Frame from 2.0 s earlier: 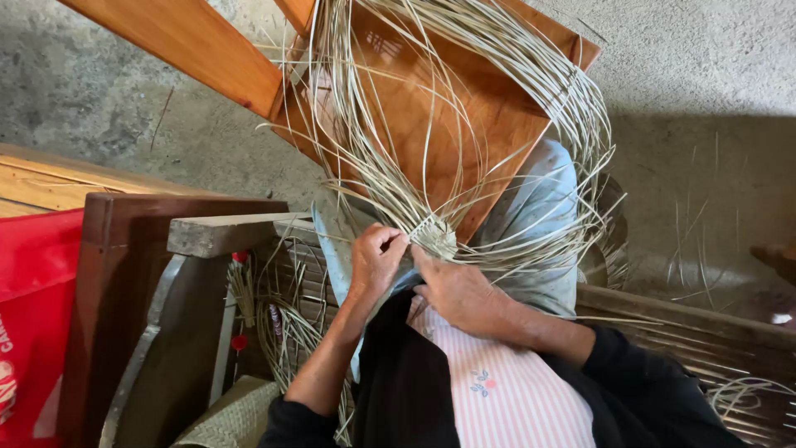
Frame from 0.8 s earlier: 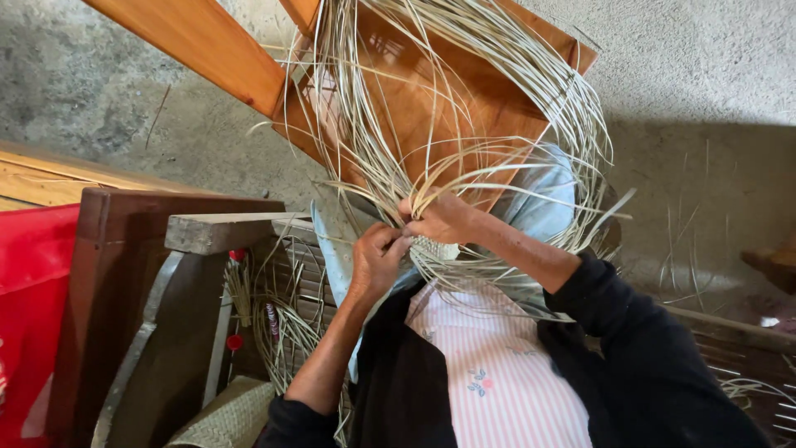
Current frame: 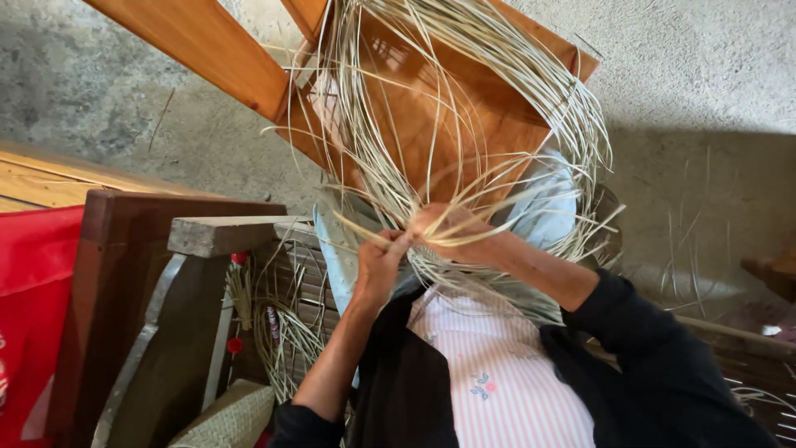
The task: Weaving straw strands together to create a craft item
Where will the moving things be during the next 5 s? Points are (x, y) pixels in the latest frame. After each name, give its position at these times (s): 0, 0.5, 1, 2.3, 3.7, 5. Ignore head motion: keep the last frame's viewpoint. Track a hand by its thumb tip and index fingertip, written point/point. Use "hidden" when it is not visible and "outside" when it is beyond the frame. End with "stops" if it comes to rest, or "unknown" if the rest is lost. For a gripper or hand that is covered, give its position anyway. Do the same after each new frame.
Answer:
left hand: (409, 237)/(411, 241) (410, 240)/(410, 244) (403, 234)/(404, 237) (420, 239)/(416, 239) (428, 233)/(424, 233) (429, 222)/(423, 221)
right hand: (410, 241)/(427, 243) (414, 227)/(417, 230) (411, 242)/(405, 241) (412, 225)/(416, 220) (422, 221)/(427, 233) (403, 238)/(411, 238)

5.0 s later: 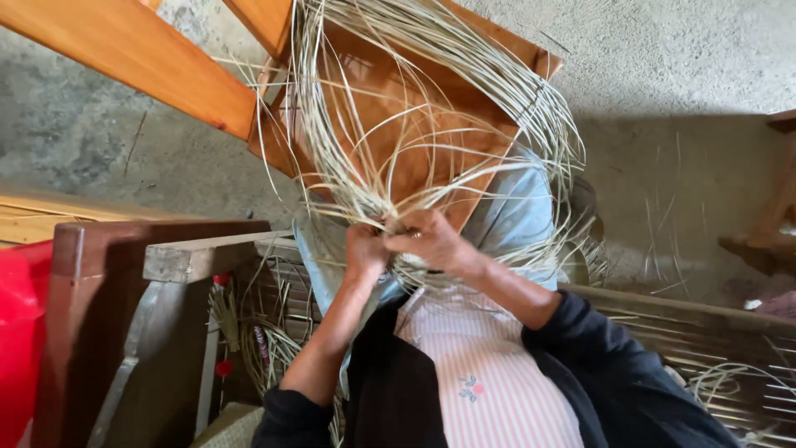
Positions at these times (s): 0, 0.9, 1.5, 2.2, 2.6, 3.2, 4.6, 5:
single straw strand: hidden hidden hidden hidden hidden hidden (428, 244) (410, 236)
left hand: (406, 227)/(401, 227) (397, 225)/(396, 219) (291, 199)/(303, 223) (360, 223)/(363, 237) (331, 236)/(339, 247) (325, 233)/(338, 243) (418, 237)/(429, 245) (291, 151)/(302, 168)
right hand: (378, 247)/(387, 246) (433, 264)/(435, 265) (432, 266)/(439, 279) (501, 139)/(508, 143) (481, 90)/(486, 89) (478, 91)/(485, 85) (426, 299)/(421, 296) (516, 300)/(503, 298)

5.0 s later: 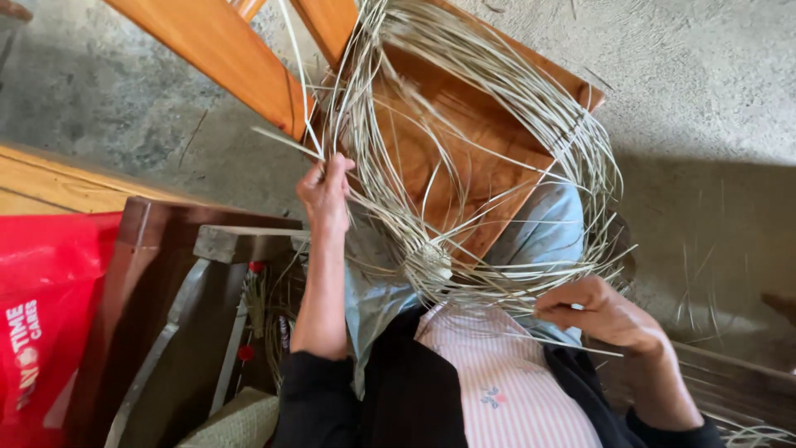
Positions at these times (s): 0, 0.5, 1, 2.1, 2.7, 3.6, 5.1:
left hand: (345, 154)/(351, 170) (316, 150)/(324, 163) (297, 140)/(214, 130) (416, 244)/(415, 248) (403, 255)/(401, 256) (417, 266)/(415, 266) (409, 263)/(408, 255)
right hand: (544, 320)/(531, 317) (596, 362)/(578, 364) (608, 246)/(616, 266) (432, 240)/(432, 238) (507, 225)/(501, 216) (421, 316)/(418, 271) (404, 252)/(404, 251)

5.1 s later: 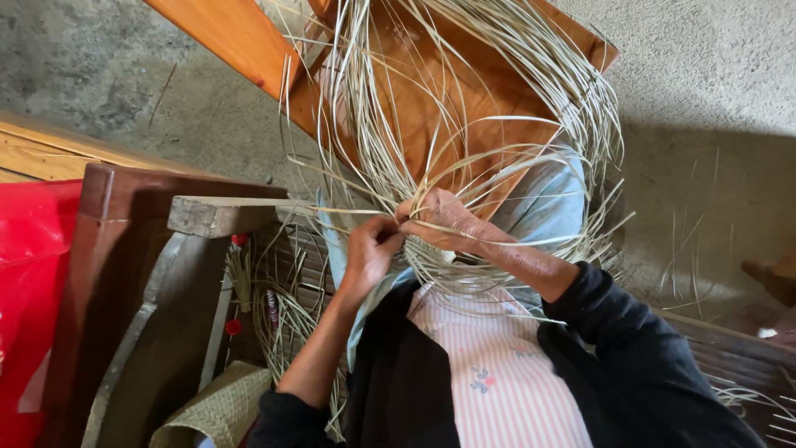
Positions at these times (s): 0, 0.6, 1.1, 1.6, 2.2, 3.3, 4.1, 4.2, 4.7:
left hand: (403, 237)/(402, 229) (402, 231)/(409, 233) (411, 239)/(408, 236) (412, 239)/(409, 237) (409, 237)/(408, 235) (415, 240)/(414, 241) (419, 229)/(419, 229) (416, 224)/(414, 226) (413, 219)/(398, 228)
right hand: (399, 226)/(399, 225) (413, 244)/(402, 245) (403, 212)/(411, 222) (403, 222)/(417, 230) (420, 223)/(418, 226) (414, 209)/(425, 223) (395, 242)/(404, 216) (412, 232)/(413, 221) (578, 179)/(657, 145)

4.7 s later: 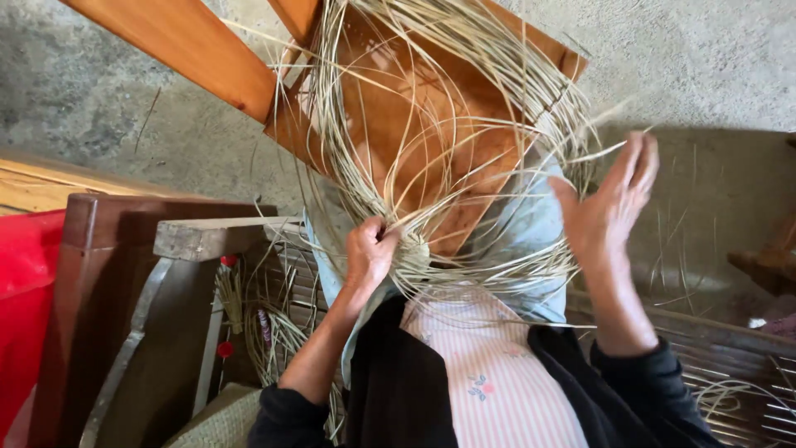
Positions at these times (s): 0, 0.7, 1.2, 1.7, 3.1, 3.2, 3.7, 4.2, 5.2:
woven straw piece with long loose ends: (410, 253) (405, 257) (408, 254) (402, 257) (402, 266) (402, 265) (398, 266) (402, 265) (408, 255)
single straw strand: hidden hidden hidden hidden (416, 244) (417, 242) (422, 241) (446, 240) hidden
left hand: (398, 231)/(384, 240) (314, 178)/(314, 183) (397, 223)/(387, 240) (347, 224)/(347, 236) (337, 173)/(335, 178) (324, 162)/(321, 167) (272, 154)/(271, 160) (263, 151)/(260, 152) (392, 235)/(396, 233)
right hand: (553, 183)/(624, 147) (431, 273)/(440, 285) (477, 251)/(475, 250) (498, 98)/(504, 92) (489, 282)/(479, 273) (503, 289)/(493, 281) (571, 332)/(552, 331) (664, 333)/(659, 346) (402, 235)/(401, 230)

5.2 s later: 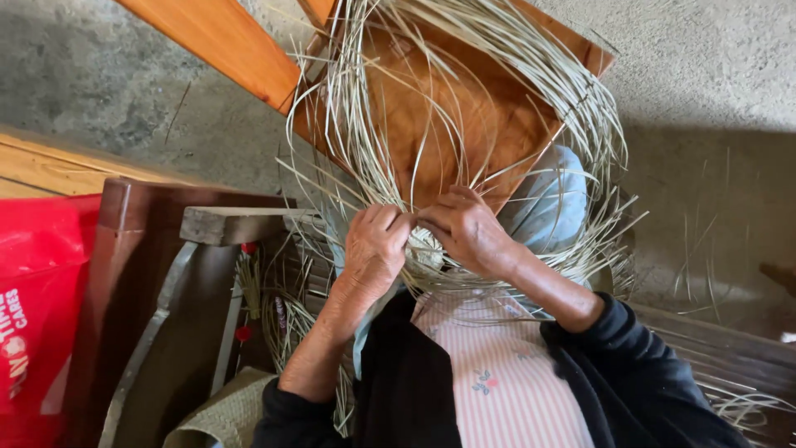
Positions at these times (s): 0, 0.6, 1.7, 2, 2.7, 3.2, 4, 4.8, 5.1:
woven straw piece with long loose ends: (424, 246) (417, 248) (421, 252) (424, 252) (420, 257) (421, 258) (425, 262) stops
left hand: (409, 226)/(413, 225) (384, 243)/(380, 245) (401, 251)/(400, 253) (402, 251)/(401, 252) (398, 251)/(400, 251) (402, 252)/(402, 244) (408, 249)/(410, 252) (416, 245)/(413, 246) (408, 243)/(410, 248)
right hand: (419, 226)/(418, 221) (509, 160)/(511, 157) (425, 294)/(410, 274) (431, 294)/(413, 258) (403, 254)/(391, 241) (399, 239)/(392, 236) (405, 244)/(402, 250) (409, 231)/(408, 233) (425, 236)/(427, 239)

